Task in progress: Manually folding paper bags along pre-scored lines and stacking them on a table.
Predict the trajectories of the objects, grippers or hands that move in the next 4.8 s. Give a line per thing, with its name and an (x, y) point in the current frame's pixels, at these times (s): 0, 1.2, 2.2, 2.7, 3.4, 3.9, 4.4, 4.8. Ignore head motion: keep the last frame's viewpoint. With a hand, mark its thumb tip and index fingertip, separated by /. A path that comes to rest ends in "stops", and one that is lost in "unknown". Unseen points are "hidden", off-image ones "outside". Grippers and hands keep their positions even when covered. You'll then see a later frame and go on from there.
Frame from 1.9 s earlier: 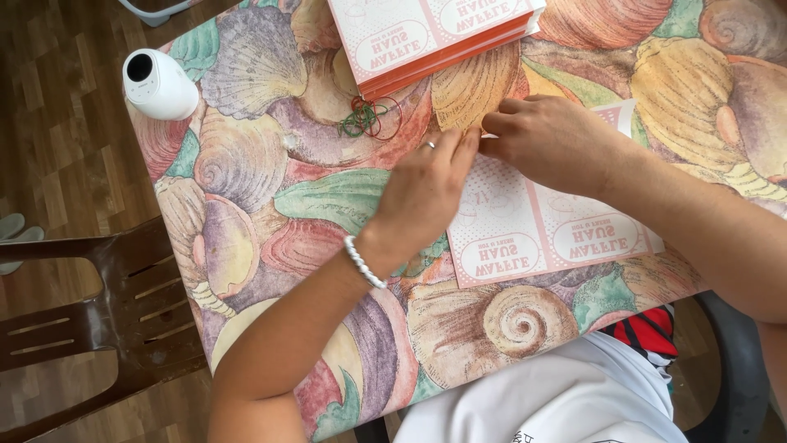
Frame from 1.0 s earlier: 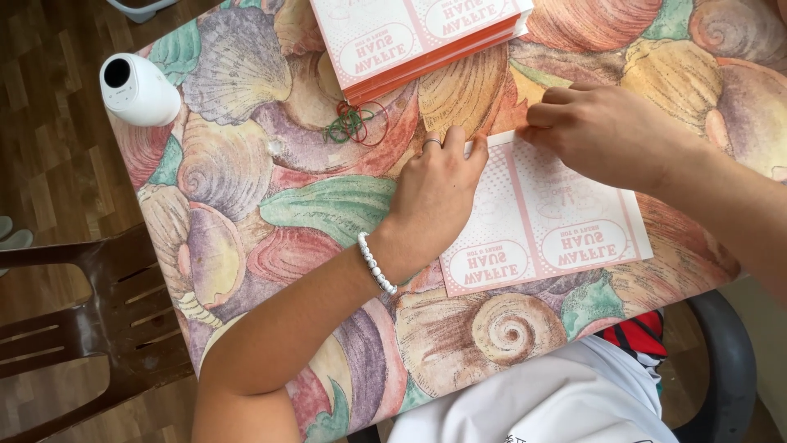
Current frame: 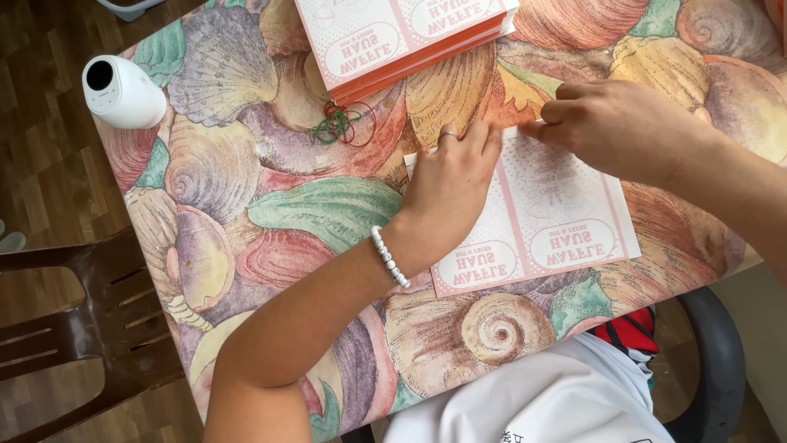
orange and white Waffle Haus paper bag sheets: (521, 204) (518, 204) (518, 202) (575, 102) (527, 139) (507, 226) stops
left hand: (476, 162)/(493, 136) (478, 166)/(513, 129) (525, 173)/(510, 143) (491, 135)/(454, 166) (477, 150)/(455, 182) (398, 181)/(396, 177) (423, 209)/(402, 164) (422, 207)/(402, 164)
right hand: (562, 130)/(528, 126) (615, 110)/(599, 114) (623, 89)/(625, 49) outside/(687, 3) (438, 33)/(448, 52) (417, 132)/(416, 129) (412, 148)/(412, 145) (411, 151)/(415, 147)

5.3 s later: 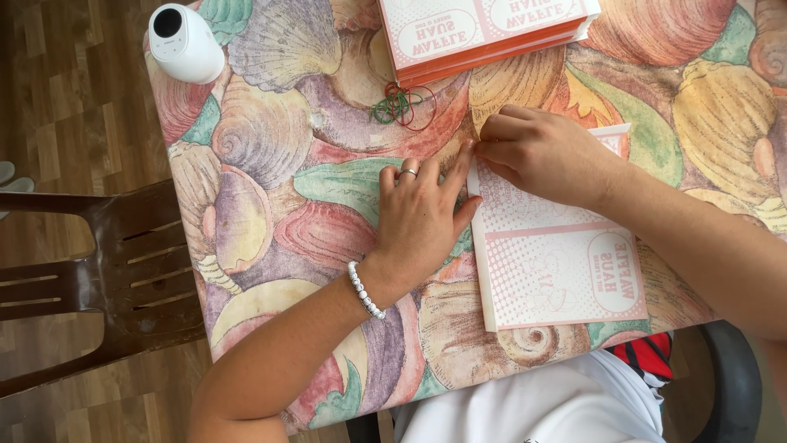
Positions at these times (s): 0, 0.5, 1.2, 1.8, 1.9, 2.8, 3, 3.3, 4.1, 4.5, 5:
left hand: (479, 199)/(466, 144) (477, 202)/(468, 152) (476, 200)/(467, 154) (477, 200)/(462, 154) (476, 201)/(462, 153) (475, 201)/(493, 149) (479, 204)/(490, 151) (477, 202)/(501, 149) (481, 192)/(520, 148) (489, 192)/(515, 148) (498, 180)/(519, 148)
right hand: (482, 157)/(489, 157) (501, 159)/(512, 164) (499, 158)/(501, 161) (501, 163)/(492, 158) (497, 163)/(499, 160) (602, 140)/(552, 140) (619, 136)/(575, 140) (609, 154)/(572, 150) (611, 156)/(542, 149) (606, 151)/(549, 147) (640, 154)/(611, 147)

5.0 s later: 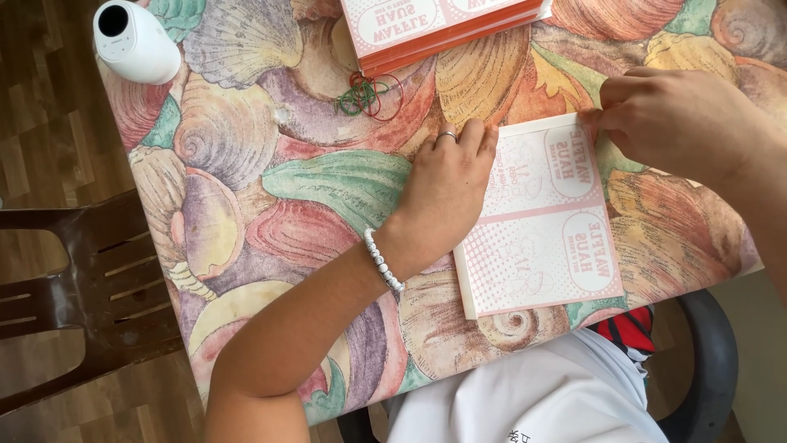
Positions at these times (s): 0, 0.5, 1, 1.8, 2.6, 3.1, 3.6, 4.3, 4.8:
orange and white Waffle Haus paper bag sheets: (531, 213) (536, 199) (547, 113) (554, 101) (507, 131) (505, 127) (543, 116) (533, 124) (525, 140)
left hand: (472, 163)/(491, 128) (478, 144)/(471, 130) (474, 119)/(470, 89) (464, 123)/(477, 107) (426, 74)/(424, 55) (497, 126)/(454, 36) (475, 119)/(467, 91) (470, 120)/(465, 92) (459, 112)/(458, 93)
right hand: (613, 128)/(584, 123) (628, 73)/(596, 52) (573, 100)/(578, 71) (595, 98)/(597, 64) (637, 147)/(610, 50) (506, 135)/(505, 37) (527, 129)/(547, 43) (518, 139)/(537, 75) (538, 158)/(562, 34)

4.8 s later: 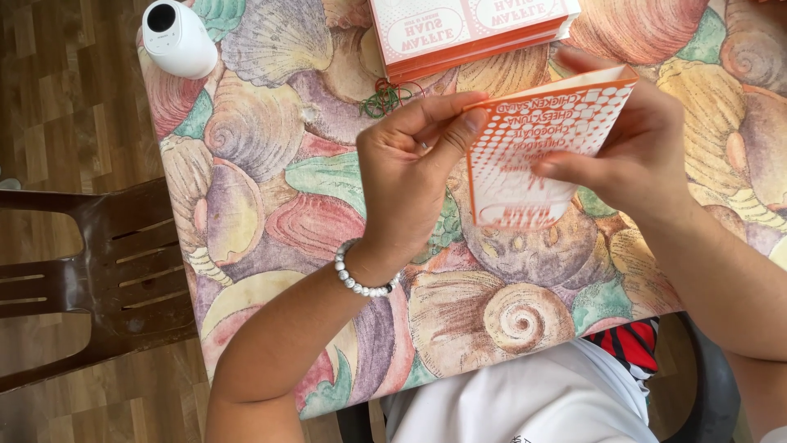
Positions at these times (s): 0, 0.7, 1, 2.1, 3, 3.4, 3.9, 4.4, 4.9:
orange and white Waffle Haus paper bag sheets: (539, 148) (483, 159) (489, 162) (548, 191) (532, 145) (547, 149) (554, 143) stops
left hand: (480, 118)/(480, 100) (465, 112)/(470, 107) (467, 114)/(468, 106) (491, 138)/(488, 125) (447, 123)/(448, 122) (501, 176)/(507, 132) (500, 178)/(509, 129) (500, 184)/(507, 128) (500, 188)/(506, 129)
right hand: (549, 166)/(577, 55) (532, 208)/(538, 165) (544, 203)/(556, 162) (613, 114)/(633, 91) (477, 160)/(492, 168) (527, 199)/(515, 195) (542, 191)/(528, 187) (603, 196)/(578, 181) (589, 163)/(567, 153)

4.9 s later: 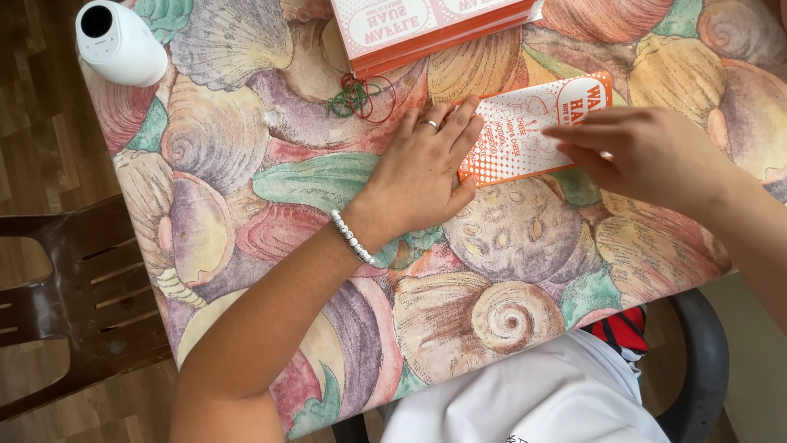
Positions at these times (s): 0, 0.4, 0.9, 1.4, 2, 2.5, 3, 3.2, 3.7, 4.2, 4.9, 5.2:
orange and white Waffle Haus paper bag sheets: (531, 130) (522, 125) (526, 118) (523, 125) (546, 122) outside outside stops
orange and white Waffle Haus paper bag sheets: (430, 15) (430, 15) (430, 15) (430, 15) (430, 15) (430, 15) (430, 15) (430, 15) outside outside outside outside
left hand: (478, 179)/(480, 116) (479, 177)/(481, 113) (479, 175)/(482, 112) (481, 178)/(483, 114) (482, 181)/(486, 115) (442, 76)/(423, 7) (392, 39)/(397, 21) (394, 21)/(396, 10) (390, 13)/outside (390, 32)/(361, 18) (384, 18)/(381, 24) (385, 26)/(385, 20)
right hand: (568, 146)/(545, 137) (525, 94)/(518, 99) (546, 176)/(529, 157) (510, 138)/(501, 100) (538, 79)/(547, 73) outside outside (408, 19)/outside (408, 18)/(412, 9) outside (414, 26)/(389, 12) outside/(408, 1)

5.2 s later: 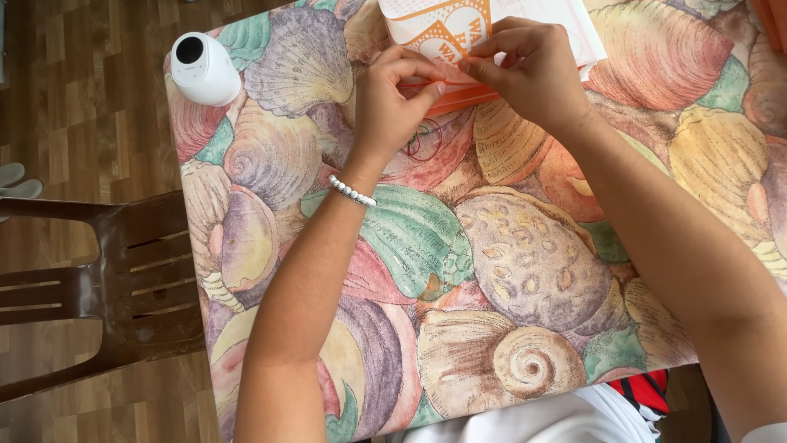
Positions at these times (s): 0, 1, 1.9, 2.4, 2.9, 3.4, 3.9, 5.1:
orange and white Waffle Haus paper bag sheets: (489, 22) (489, 26) (482, 31) (457, 61) (452, 56) (559, 88) (571, 100) (572, 90)
left hand: (443, 83)/(445, 79) (437, 71)/(445, 69) (440, 96)/(439, 74) (391, 46)/(370, 15) (380, 49)/(379, 34) (463, 76)/(451, 86) (467, 93)/(448, 122) (466, 101)/(466, 89)
right hand: (461, 62)/(467, 63) (469, 77)/(464, 77) (464, 75)/(456, 30) (484, 7)/outside unknown

